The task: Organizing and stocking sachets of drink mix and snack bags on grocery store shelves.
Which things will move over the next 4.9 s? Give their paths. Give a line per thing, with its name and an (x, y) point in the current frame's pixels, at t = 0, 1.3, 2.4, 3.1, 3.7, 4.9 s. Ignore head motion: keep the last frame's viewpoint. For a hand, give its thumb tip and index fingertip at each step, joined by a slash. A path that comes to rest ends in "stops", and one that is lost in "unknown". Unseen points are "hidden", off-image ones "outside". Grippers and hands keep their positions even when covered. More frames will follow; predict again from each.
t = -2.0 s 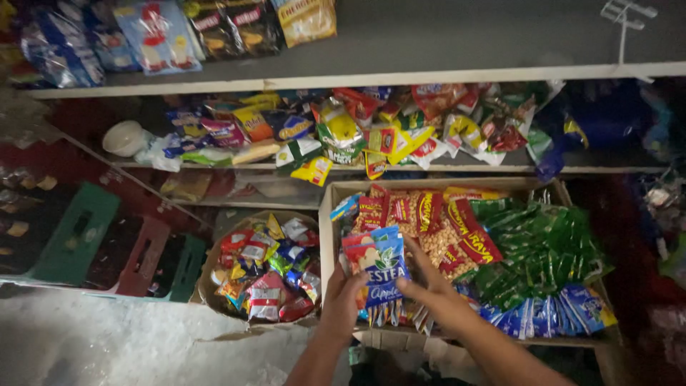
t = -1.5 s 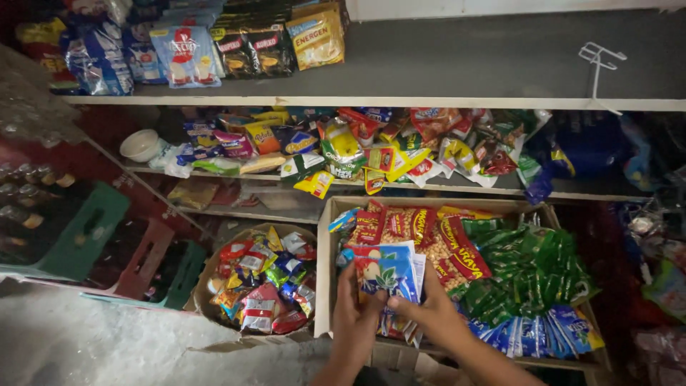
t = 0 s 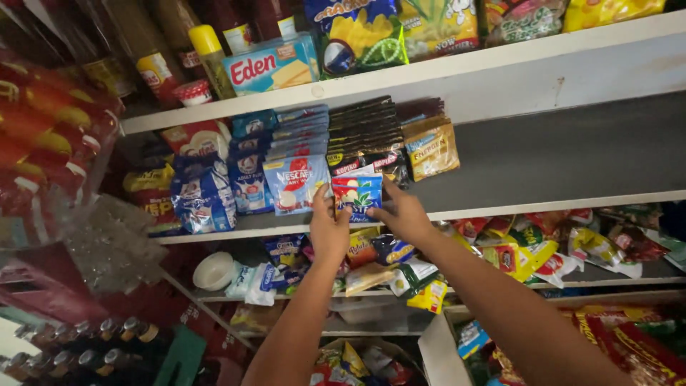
red and blue Nestea Apple sachet bundle: (357, 197) (347, 193) (350, 197) (349, 196) (342, 194) (342, 194)
left hand: (349, 208)/(326, 184) (345, 211)/(336, 198) (338, 210)/(334, 198) (342, 213)/(330, 207) (417, 279)/(412, 271) outside
right hand: (370, 212)/(380, 174) (359, 206)/(367, 187) (361, 220)/(365, 199) (365, 219)/(375, 199) (435, 275)/(433, 263) outside

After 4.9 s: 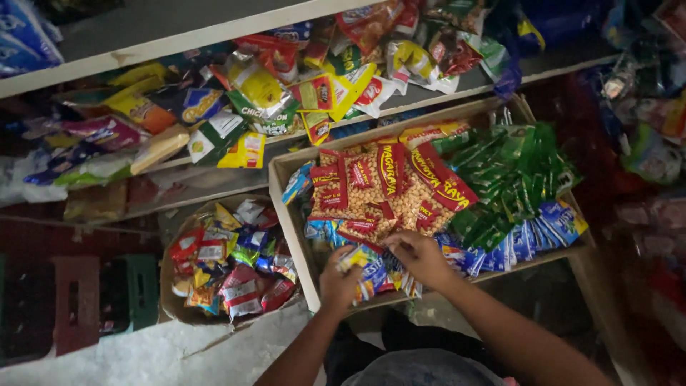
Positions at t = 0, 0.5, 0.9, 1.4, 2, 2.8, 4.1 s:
red and blue Nestea Apple sachet bundle: (19, 38) (19, 38) (19, 38) (19, 38) (19, 38) (19, 38) outside
blue and yellow Nestea Lemon sachet strip: (362, 268) (351, 276) (345, 246) (262, 212) (71, 31) (53, 13) (37, 15)
left hand: (359, 266)/(352, 248) (337, 276)/(328, 252) (343, 267)/(306, 236) (259, 244)/(214, 208) (85, 72)/outside (46, 46)/outside (68, 71)/(39, 54)
right hand: (391, 250)/(385, 244) (378, 265)/(363, 246) (359, 238)/(348, 230) (292, 219)/(288, 181) (93, 44)/outside (88, 17)/(114, 10) (65, 38)/outside

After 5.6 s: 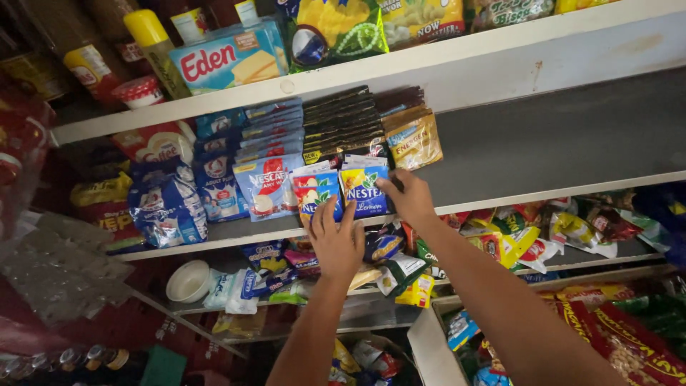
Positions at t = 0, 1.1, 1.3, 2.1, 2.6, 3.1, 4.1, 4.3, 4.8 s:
red and blue Nestea Apple sachet bundle: (316, 193) (308, 190) (307, 189) (310, 192) (305, 195) (309, 194) (295, 195) stops
blue and yellow Nestea Lemon sachet strip: (366, 189) (356, 190) (355, 190) (361, 190) (353, 193) (353, 192) (342, 189) stops
left hand: (359, 224)/(353, 205) (340, 217)/(334, 200) (339, 217)/(334, 201) (343, 225)/(335, 203) (344, 221)/(342, 203) (339, 227)/(341, 214) (352, 251)/(347, 247) (391, 277)/(387, 272) outside/(530, 380)
right hand: (379, 183)/(388, 180) (369, 194)/(384, 184) (370, 195)/(384, 185) (376, 179)/(383, 179) (367, 198)/(383, 177) (369, 212)/(365, 193) (387, 218)/(406, 214) (429, 247)/(440, 242) (566, 366)/(562, 362)

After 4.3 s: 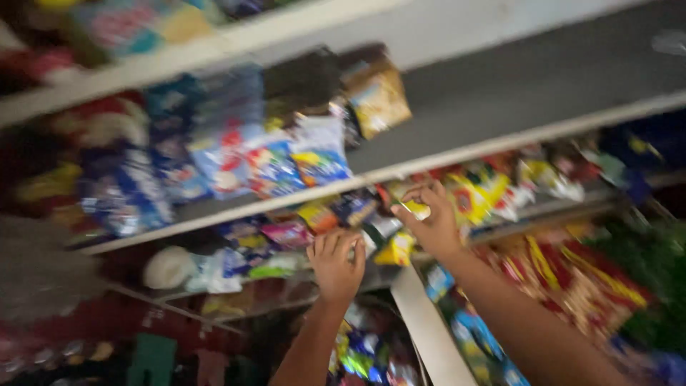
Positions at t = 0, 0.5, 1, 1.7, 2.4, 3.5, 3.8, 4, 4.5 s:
blue Nestea Lemon sachet bundle: hidden hidden (558, 369) (541, 336) (486, 304) (338, 143) (338, 146) (336, 151) (340, 151)
left hand: (362, 241)/(357, 236) (509, 331)/(502, 322) (555, 371)/(532, 349) (535, 355)/(484, 321) (485, 328)/(460, 304) (300, 190)/(272, 170) (301, 178)/(277, 158) (298, 178)/(277, 159) (309, 185)/(278, 163)
right hand: (397, 208)/(407, 201) (536, 305)/(533, 302) (565, 346)/(568, 340) (565, 329)/(559, 323) (523, 297)/(496, 264) (344, 152)/(353, 130) (344, 155)/(364, 116) (343, 152)/(363, 115) (343, 151)/(372, 114)

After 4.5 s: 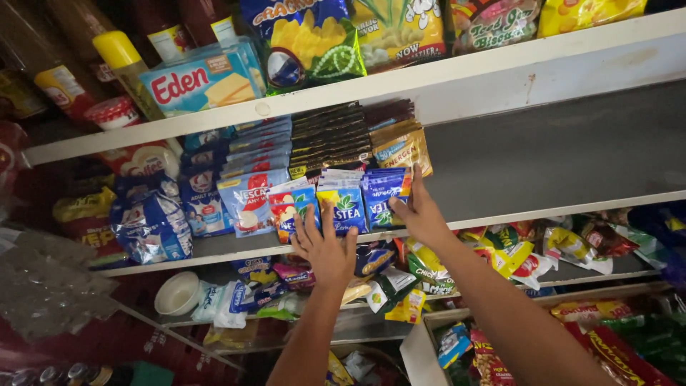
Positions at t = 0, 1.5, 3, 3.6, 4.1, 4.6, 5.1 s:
blue Nestea Lemon sachet bundle: (387, 197) (394, 187) (458, 160) (437, 116) (425, 124) (431, 119) (429, 117)
left hand: (355, 228)/(327, 204) (349, 239)/(337, 224) (455, 219)/(452, 191) (453, 161)/(445, 145) (463, 164)/(453, 155) (458, 152)/(446, 140) (457, 152)/(441, 125)
right hand: (391, 198)/(420, 165) (401, 186)/(415, 160) (463, 163)/(460, 166) (445, 121)/(447, 116) (438, 120)/(434, 120) (439, 109)/(441, 106) (435, 128)/(435, 126)

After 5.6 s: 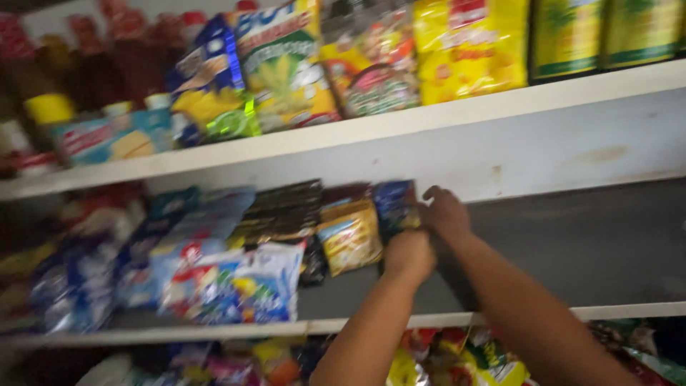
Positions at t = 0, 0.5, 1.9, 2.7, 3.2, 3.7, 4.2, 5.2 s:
blue and yellow Nestea Lemon sachet strip: (266, 286) (266, 286) (485, 373) outside (603, 354) outside outside outside
left hand: (425, 248)/(425, 247) (311, 337)/(310, 324) outside outside outside outside outside outside
right hand: (416, 205)/(426, 194) (311, 265)/(317, 258) (632, 341)/outside outside outside outside outside outside/(685, 379)

